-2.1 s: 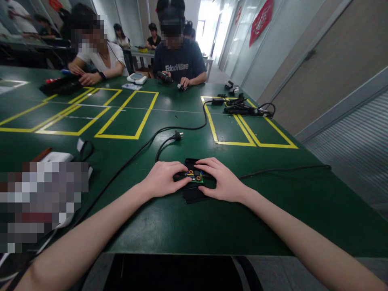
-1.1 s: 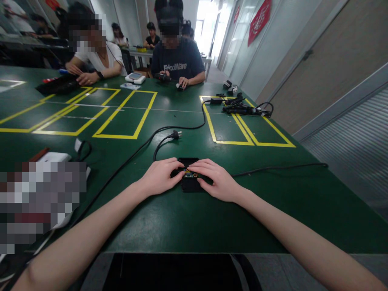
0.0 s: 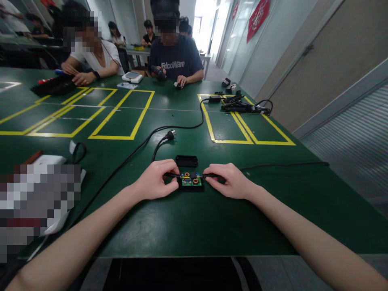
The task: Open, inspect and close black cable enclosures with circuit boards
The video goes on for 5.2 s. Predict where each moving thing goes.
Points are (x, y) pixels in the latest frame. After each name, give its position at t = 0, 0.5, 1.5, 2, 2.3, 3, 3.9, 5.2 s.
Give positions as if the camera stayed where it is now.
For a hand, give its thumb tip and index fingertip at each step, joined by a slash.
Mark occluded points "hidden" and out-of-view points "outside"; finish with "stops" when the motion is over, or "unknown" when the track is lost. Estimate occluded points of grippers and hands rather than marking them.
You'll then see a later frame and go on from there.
black plastic enclosure lid: (187, 161) (187, 161) (187, 161) (187, 161) (187, 161) (187, 161) (191, 168) (191, 179)
left hand: (174, 178)/(176, 180) (174, 177)/(175, 178) (176, 179)/(178, 182) (177, 178)/(175, 184) (176, 177)/(174, 181) (185, 186)/(186, 166) (183, 187)/(190, 163) (183, 188)/(193, 163)
right hand: (206, 179)/(204, 180) (205, 177)/(201, 177) (204, 184)/(205, 181) (202, 185)/(205, 182) (200, 182)/(202, 179) (199, 171)/(191, 163) (203, 169)/(195, 159) (203, 178)/(197, 175)

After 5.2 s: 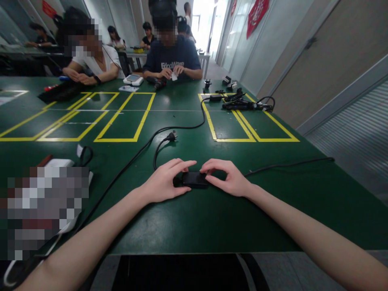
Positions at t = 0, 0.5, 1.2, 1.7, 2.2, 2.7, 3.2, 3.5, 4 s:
black plastic enclosure base: (195, 185) (196, 183) (195, 184) (197, 185) (197, 183) (192, 180) (194, 181) (194, 176) (193, 177)
left hand: (187, 187)/(196, 162) (189, 185)/(194, 174) (189, 186)/(192, 177) (193, 187)/(189, 181) (195, 185)/(195, 175) (198, 180)/(192, 172) (194, 185)/(187, 177) (195, 179)/(192, 166) (196, 179)/(191, 169)
right hand: (206, 177)/(200, 174) (204, 184)/(195, 174) (199, 184)/(194, 177) (198, 187)/(192, 175) (198, 185)/(195, 175) (202, 182)/(192, 170) (199, 184)/(190, 169) (201, 177)/(193, 167) (202, 177)/(193, 168)

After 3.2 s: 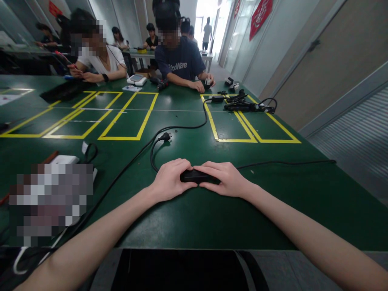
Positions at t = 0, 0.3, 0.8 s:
left hand: (195, 184)/(188, 176) (197, 177)/(193, 165) (197, 177)/(193, 168)
right hand: (200, 183)/(191, 168) (203, 176)/(194, 166) (204, 176)/(194, 167)

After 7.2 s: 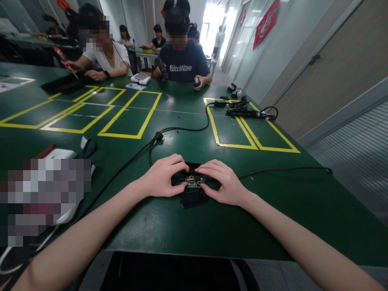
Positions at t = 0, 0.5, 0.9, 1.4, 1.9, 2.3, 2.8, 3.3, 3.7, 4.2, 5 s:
green circuit board with black power cable: (195, 182) (195, 182) (192, 181) (192, 178) (192, 178) (192, 177) (192, 177) (193, 175) (192, 170) (192, 182) (194, 181)
black plastic enclosure base: (194, 199) (194, 199) (194, 199) (194, 193) (196, 192) (195, 192) (195, 194) (193, 188) stops
left hand: (185, 182)/(188, 175) (180, 183)/(180, 181) (179, 180)/(177, 182) (179, 178)/(176, 180) (180, 177)/(178, 178) (181, 175)/(182, 172) (189, 186)/(186, 168) (184, 179)/(186, 169) (177, 170)/(179, 170) (177, 182)/(176, 182) (180, 180)/(178, 184)
right hand: (201, 183)/(193, 173) (204, 189)/(203, 182) (200, 204)/(206, 200) (198, 199)/(202, 193) (204, 182)/(200, 172) (203, 183)/(197, 168) (203, 181)/(199, 167) (200, 181)/(198, 167) (205, 173)/(208, 174) (204, 182)/(205, 184) (205, 176)/(212, 183)

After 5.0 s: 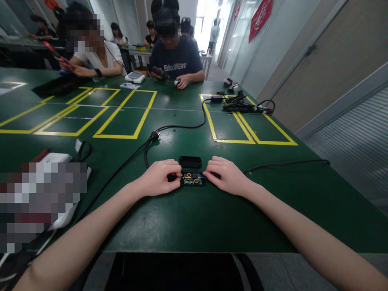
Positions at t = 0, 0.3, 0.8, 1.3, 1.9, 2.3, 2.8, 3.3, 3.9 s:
black plastic enclosure lid: (190, 162) (190, 162) (190, 162) (191, 165) (193, 168) (194, 171) (194, 177) stops
left hand: (178, 179)/(176, 183) (178, 178)/(176, 184) (180, 177)/(179, 178) (180, 168)/(182, 170) (176, 168)/(183, 164) (171, 166)/(183, 164) (181, 179)/(187, 173) (186, 188)/(185, 178) (192, 184)/(191, 177)
right hand: (203, 173)/(210, 180) (203, 174)/(211, 181) (206, 167)/(203, 162) (203, 169)/(195, 157) (205, 171)/(197, 164) (206, 175)/(196, 162) (205, 186)/(196, 172) (205, 189)/(199, 179) (201, 181)/(198, 176)

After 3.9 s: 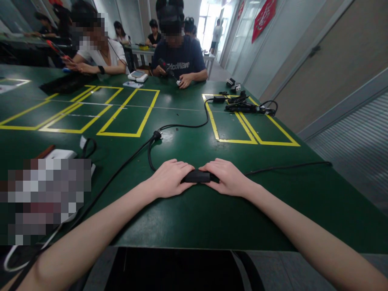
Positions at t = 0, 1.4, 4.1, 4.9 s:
green circuit board with black power cable: hidden hidden (275, 142) (244, 150)
black plastic enclosure base: (197, 180) (204, 184) (274, 147) (242, 155)
black plastic enclosure lid: (197, 175) (204, 178) (273, 138) (241, 145)
right hand: (203, 180)/(200, 175) (202, 188)/(198, 177) (282, 139)/(287, 140) unknown

